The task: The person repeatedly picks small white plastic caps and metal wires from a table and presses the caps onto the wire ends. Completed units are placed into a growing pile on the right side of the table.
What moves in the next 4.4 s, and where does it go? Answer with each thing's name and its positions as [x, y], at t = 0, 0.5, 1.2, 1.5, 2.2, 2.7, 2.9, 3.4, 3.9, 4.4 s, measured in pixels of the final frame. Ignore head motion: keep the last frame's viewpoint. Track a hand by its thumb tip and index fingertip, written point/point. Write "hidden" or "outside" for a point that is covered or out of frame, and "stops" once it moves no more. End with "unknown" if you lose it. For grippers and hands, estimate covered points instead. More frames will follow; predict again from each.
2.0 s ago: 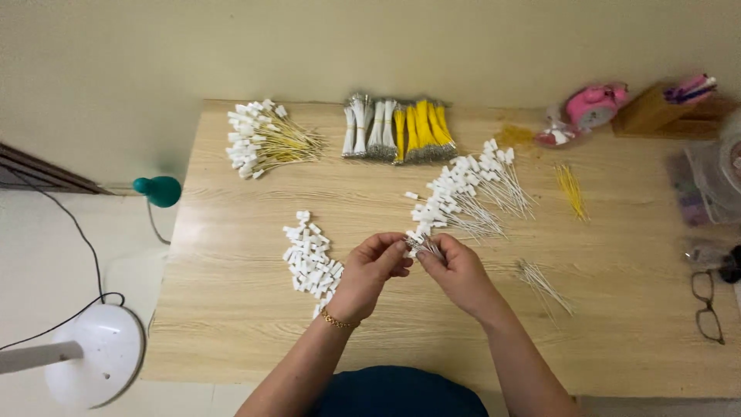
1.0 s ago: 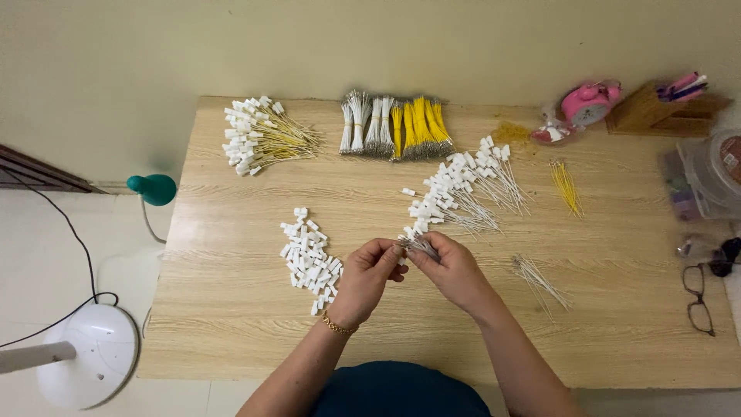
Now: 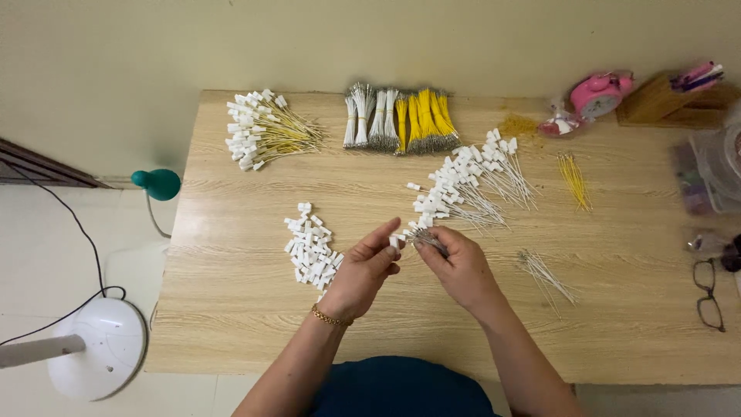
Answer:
bunch of white wires: [431, 240] [432, 245] [420, 246] [415, 253] [422, 245] [421, 237] [425, 240] stops
small white plastic cap: [394, 242] [397, 249] [399, 250] [401, 256] [398, 264] stops
small white plastic cap: hidden hidden hidden hidden hidden [378, 236] [382, 237] [392, 241] [390, 236] [392, 243]
left hand: [393, 248]/[396, 221] [386, 249]/[396, 238] [387, 244]/[394, 242] [391, 254]/[393, 251] [324, 234]/[321, 236] [370, 224]/[372, 215] [390, 238]/[396, 234] [378, 229]/[389, 229] [391, 248]/[396, 219] [390, 249]/[393, 234]
right hand: [422, 249]/[417, 245] [419, 256]/[422, 253] [409, 257]/[415, 255] [408, 265]/[415, 261] [417, 253]/[418, 248] [405, 250]/[408, 243] [408, 251]/[408, 243] [413, 253]/[412, 249] [418, 245]/[416, 245] [416, 251]/[418, 245]

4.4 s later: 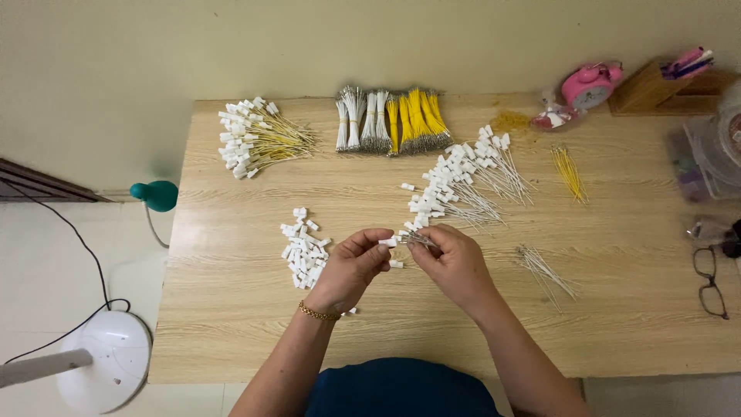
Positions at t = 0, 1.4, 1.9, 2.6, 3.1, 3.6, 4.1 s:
bunch of white wires: [421, 240] [419, 243] [410, 250] [442, 234] [422, 240] [417, 245] [425, 237]
left hand: [386, 248]/[389, 234] [393, 247]/[399, 238] [392, 254]/[396, 246] [348, 246]/[349, 233] [345, 236]/[351, 226] [396, 237]/[399, 238] [393, 235]/[402, 241]
right hand: [411, 250]/[412, 243] [413, 256]/[414, 251] [408, 259]/[411, 256] [437, 237]/[439, 232] [418, 243]/[414, 253] [414, 251]/[410, 250] [413, 240]/[415, 245]

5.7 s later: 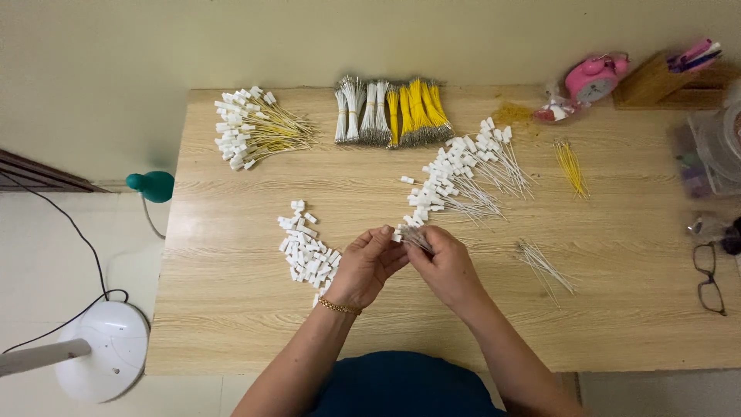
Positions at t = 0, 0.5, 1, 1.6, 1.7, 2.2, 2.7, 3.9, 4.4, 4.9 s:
bunch of white wires: [417, 239] [414, 243] [416, 256] [433, 228] [431, 231] [427, 230] [422, 235] [429, 241] [422, 246] [418, 255]
small white plastic cap: [397, 236] [396, 233] [398, 255] hidden hidden hidden hidden hidden hidden hidden
small white plastic cap: hidden hidden hidden hidden hidden hidden hidden [400, 237] [410, 241] [399, 254]
left hand: [385, 227]/[390, 233] [393, 232]/[393, 240] [322, 219]/[325, 214] [319, 224]/[315, 220] [322, 223]/[316, 220] [387, 230]/[393, 222] [397, 236]/[401, 235] [396, 239]/[394, 224] [404, 244]/[402, 236] [331, 204]/[328, 196]
right hand: [408, 250]/[411, 246] [409, 250]/[410, 248] [414, 260]/[418, 269] [429, 238]/[430, 227] [427, 238]/[425, 236] [411, 246]/[414, 241] [412, 244]/[410, 243] [415, 252]/[416, 247] [414, 254]/[414, 247] [418, 261]/[418, 258]

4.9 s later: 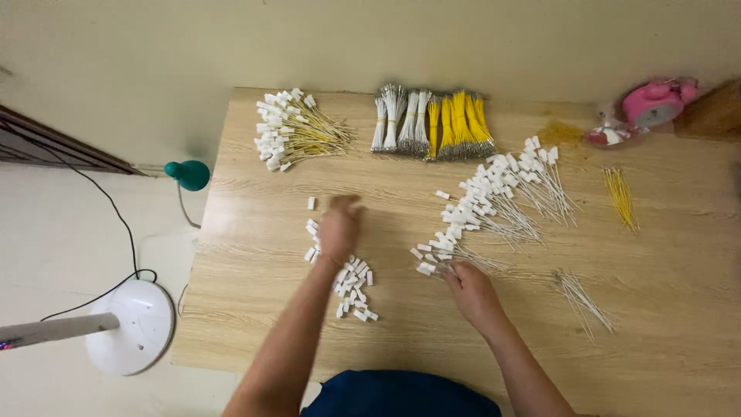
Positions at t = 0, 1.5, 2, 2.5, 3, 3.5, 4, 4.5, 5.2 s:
bunch of white wires: [446, 270] [465, 257] [465, 261] [465, 257] [459, 263] [450, 271] [463, 254] [475, 262] [474, 269]
left hand: [360, 210]/[358, 201] [418, 245]/[427, 234] [414, 242]/[423, 235] [418, 245]/[423, 240] [428, 256]/[430, 251] [350, 216]/[341, 204] [338, 213]/[331, 210] [434, 250]/[436, 245] [433, 255]/[441, 247]
right hand: [445, 276]/[446, 273] [446, 265]/[446, 257] [452, 267]/[448, 263] [454, 267]/[451, 265] [450, 272]/[448, 268] [451, 281]/[447, 283] [457, 261]/[456, 265] [454, 272]/[455, 263] [456, 272]/[457, 265]

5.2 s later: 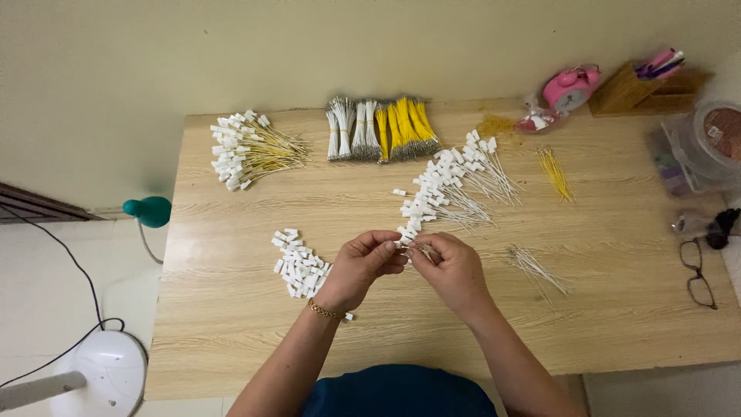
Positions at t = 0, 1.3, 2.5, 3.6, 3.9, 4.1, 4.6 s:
bunch of white wires: [426, 250] [416, 251] [410, 263] [425, 245] [428, 246] [429, 246] [421, 247]
left hand: [389, 243]/[397, 236] [393, 248]/[398, 243] [305, 231]/[305, 222] [391, 242]/[394, 231] [398, 242]/[403, 237] [391, 237]/[397, 225] [381, 234]/[386, 227]
right hand: [410, 255]/[411, 249] [412, 259]/[413, 254] [414, 270]/[407, 267] [411, 256]/[411, 253] stops

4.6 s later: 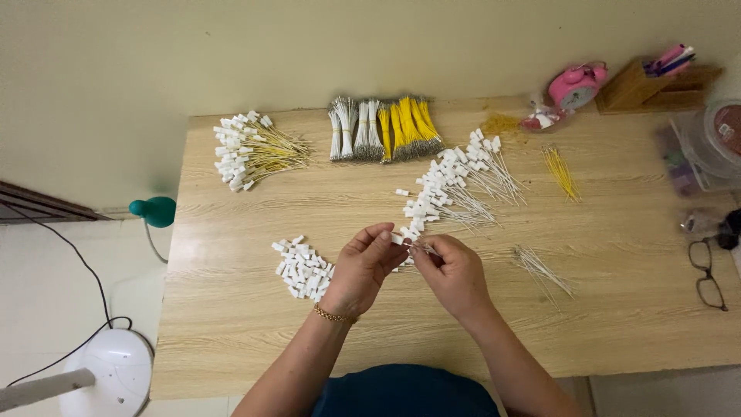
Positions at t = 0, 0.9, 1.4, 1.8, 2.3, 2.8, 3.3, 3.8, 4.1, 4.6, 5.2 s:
left hand: [384, 234]/[390, 227] [391, 240]/[393, 237] [385, 239]/[377, 229] [310, 240]/[307, 239] [385, 239]/[385, 225] [396, 240]/[400, 234] [392, 243]/[392, 231] [395, 245]/[395, 232] [396, 245]/[397, 233] [401, 250]/[401, 240] [290, 246]/[279, 247]

